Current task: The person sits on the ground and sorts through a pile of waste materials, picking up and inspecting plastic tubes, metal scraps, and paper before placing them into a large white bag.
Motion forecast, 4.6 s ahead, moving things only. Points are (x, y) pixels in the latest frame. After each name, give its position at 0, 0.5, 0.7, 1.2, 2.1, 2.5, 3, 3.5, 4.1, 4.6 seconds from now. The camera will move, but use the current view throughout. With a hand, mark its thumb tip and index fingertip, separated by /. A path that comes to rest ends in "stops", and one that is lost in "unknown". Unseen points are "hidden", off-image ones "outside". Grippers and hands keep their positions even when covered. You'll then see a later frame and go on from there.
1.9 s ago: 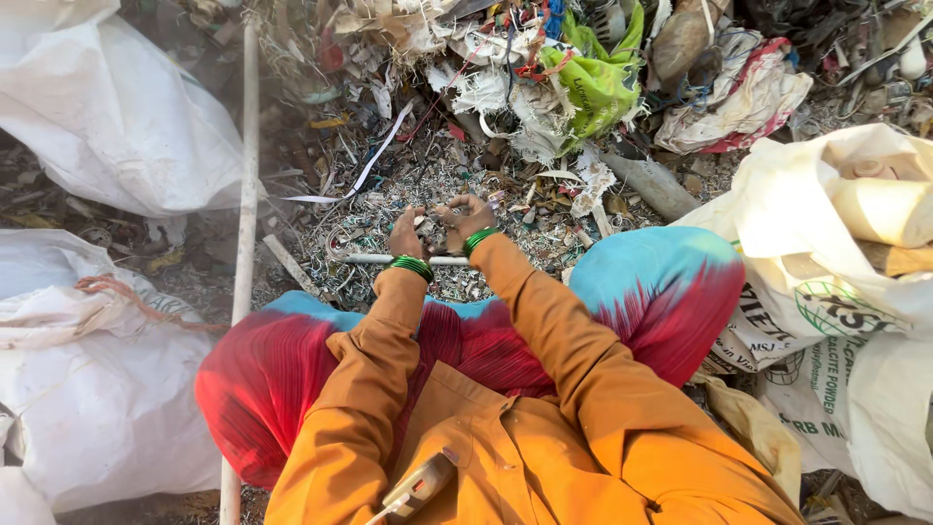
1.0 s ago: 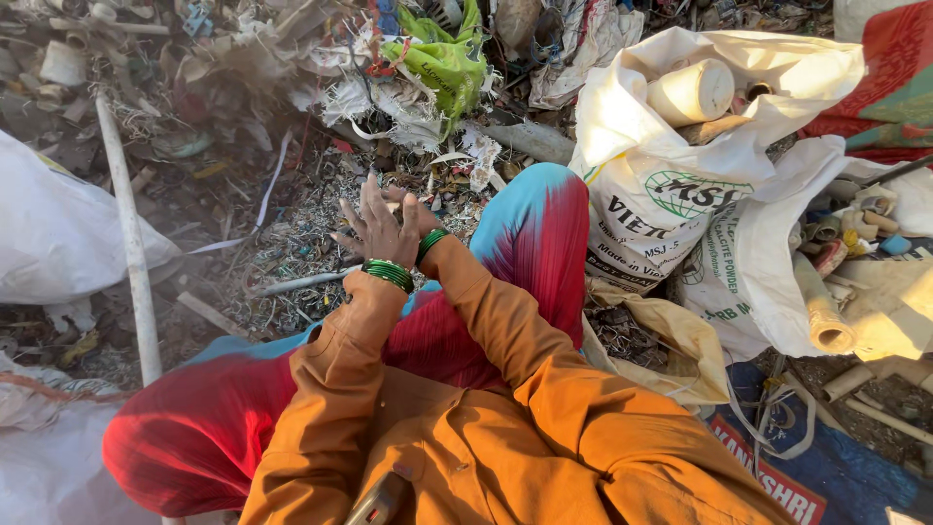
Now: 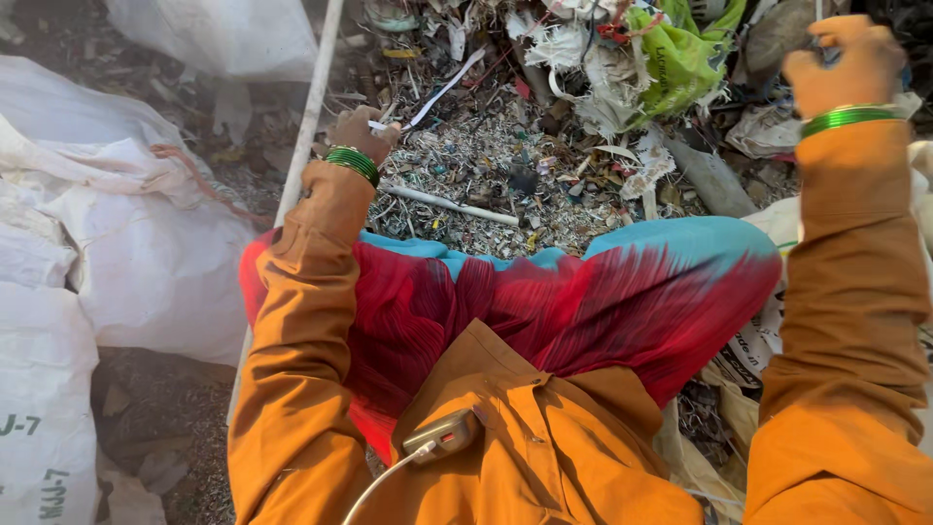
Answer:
short white plastic pipe: (455, 206) (444, 204) (438, 181) (432, 136) (516, 161) (428, 220) (545, 168) (525, 172) (458, 155) (439, 103)
left hand: (395, 133)/(375, 120) (354, 113)/(337, 100) (342, 101)/(321, 85) (345, 97)/(323, 80) (354, 98)/(331, 80) (369, 107)/(349, 88) (380, 112)/(360, 93) (397, 106)/(378, 84) (392, 115)/(373, 95) (401, 120)/(384, 97)
right hand: (825, 52)/(860, 15) (466, 220)/(464, 206) (458, 195)/(455, 184) (465, 168)/(461, 163) (538, 172)/(539, 173) (445, 240)/(443, 233) (561, 180)/(561, 179) (540, 193)/(545, 188) (467, 178)/(479, 173) (460, 140)/(463, 129)

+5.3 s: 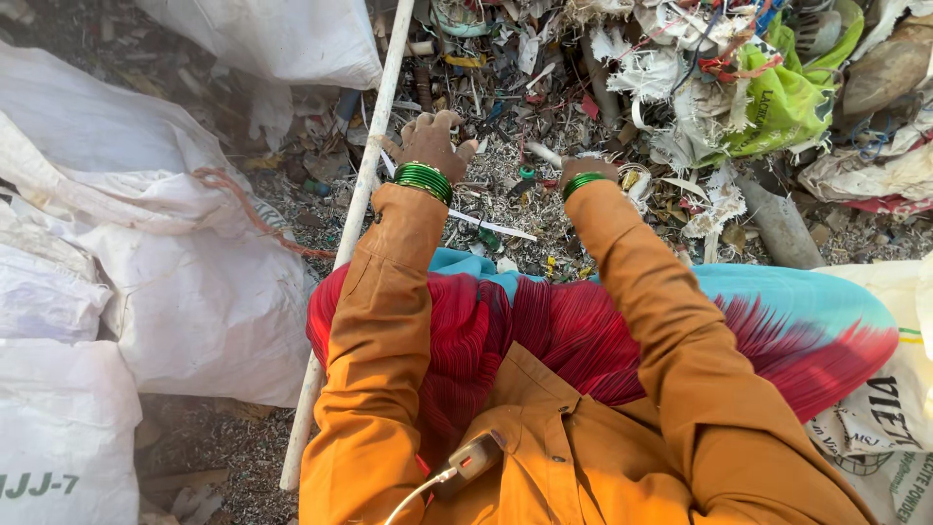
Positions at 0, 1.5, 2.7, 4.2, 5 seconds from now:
short white plastic pipe: (569, 165) (666, 216) (596, 207) (545, 252) (608, 228)
left hand: (472, 150)/(456, 123) (502, 167)/(489, 139) (495, 174)/(478, 144) (511, 191)/(514, 132) (511, 199)/(505, 147)
right hand: (568, 179)/(572, 179) (654, 237)/(662, 233) (600, 210)/(602, 215) (573, 277)/(559, 244) (615, 252)/(618, 238)

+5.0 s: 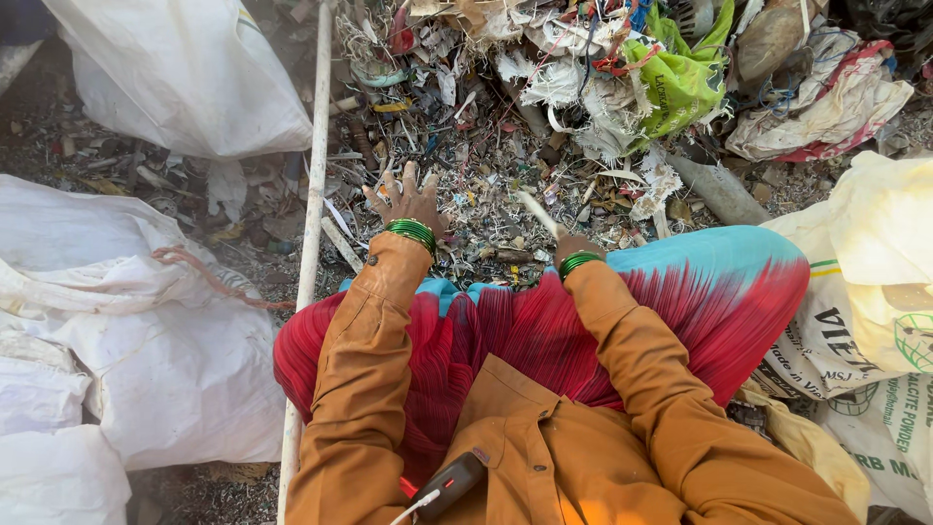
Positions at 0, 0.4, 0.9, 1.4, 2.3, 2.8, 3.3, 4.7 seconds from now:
short white plastic pipe: (553, 227) (529, 246) (516, 235) (496, 227) (513, 245) (530, 245) (553, 222) (504, 239)
left hand: (448, 220)/(432, 175) (468, 205)/(413, 153) (436, 166)/(365, 148) (375, 164)/(382, 180) (419, 240)/(396, 232) (419, 239)/(395, 235) (437, 247)/(413, 218) (463, 240)/(456, 248)
right hand: (564, 248)/(565, 234) (549, 268)/(543, 249) (532, 255)/(527, 237) (510, 241)/(513, 231) (526, 258)/(525, 247) (537, 255)/(542, 268) (552, 227)/(552, 254) (527, 257)/(516, 237)

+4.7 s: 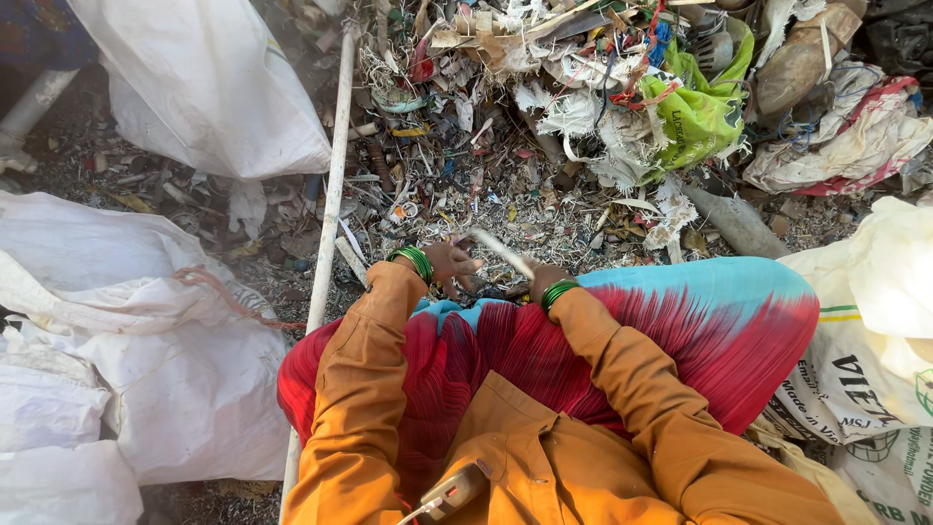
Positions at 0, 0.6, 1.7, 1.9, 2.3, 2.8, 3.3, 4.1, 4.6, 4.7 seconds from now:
short white plastic pipe: (519, 264) (552, 260) (556, 215) (548, 242) (510, 250) (499, 191) (500, 192) (511, 188) (556, 253) (558, 251)
left hand: (479, 263)/(471, 272) (464, 278)/(438, 292) (463, 262)/(439, 229) (469, 264)/(446, 238) (470, 269)/(450, 244) (464, 269)/(449, 247) (461, 269)/(451, 243) (464, 260)/(449, 231) stops
right hand: (542, 282)/(531, 262) (563, 280)/(559, 262) (562, 244)/(565, 224) (557, 256)/(550, 230) (535, 267)/(530, 250) (509, 208)/(509, 191) (501, 193)/(508, 195) (512, 189)/(518, 189) (575, 271)/(560, 250) (579, 271)/(562, 249)

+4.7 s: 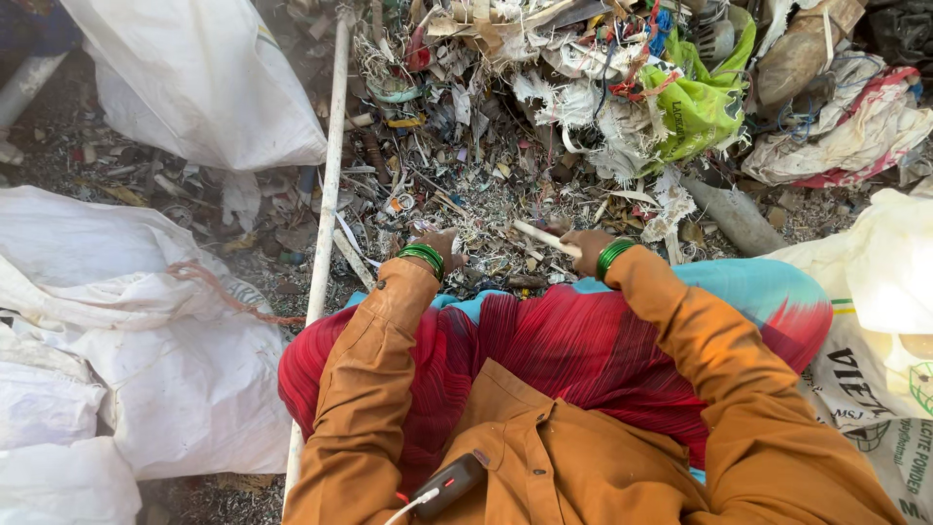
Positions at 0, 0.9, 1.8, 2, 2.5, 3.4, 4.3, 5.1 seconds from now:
short white plastic pipe: (560, 245) (541, 190) (545, 188) (550, 198) (521, 202) hidden (538, 240) (538, 240)
compact disc with printed label: hidden hidden hidden hidden hidden (480, 162) (532, 160) (552, 209)
left hand: (466, 259)/(453, 228) (466, 248)/(452, 214) (470, 253)/(457, 221) (473, 251)/(459, 218) (467, 244)/(452, 211) (471, 251)/(459, 213) (471, 246)/(460, 214) (499, 194)/(483, 186)
right hand: (580, 265)/(563, 242) (517, 182)/(524, 195) (547, 180)/(541, 183) (560, 181)/(555, 180) (535, 188)/(523, 189) (526, 226)/(521, 214) (539, 182)/(538, 169) (559, 195)/(563, 172)

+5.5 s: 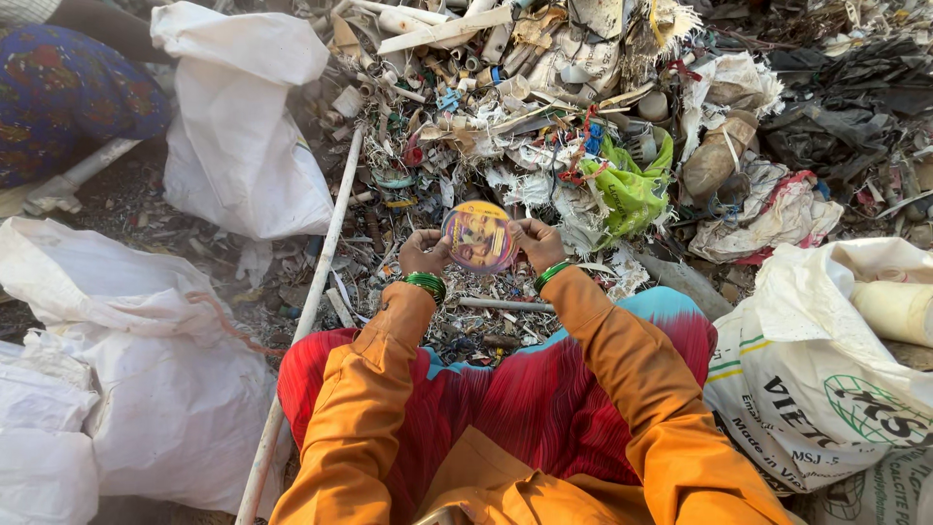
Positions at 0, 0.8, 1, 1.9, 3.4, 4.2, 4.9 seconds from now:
short white plastic pipe: (510, 305) (510, 305) (510, 305) (510, 305) (493, 289) (458, 218) (458, 218)
compact disc with printed label: (480, 238) (480, 254) (521, 248) outside hidden hidden hidden
left hand: (447, 237)/(442, 235) (474, 262)/(465, 263) (435, 247)/(433, 245) (461, 287)/(461, 265) (410, 316)/(402, 305) (388, 271)/(374, 245) (393, 271)/(381, 245)
right hand: (514, 227)/(509, 231) (500, 259)/(506, 259) (530, 240)/(533, 234) outside (513, 309)/(508, 295) (381, 309)/(376, 279) (442, 285)/(450, 266)

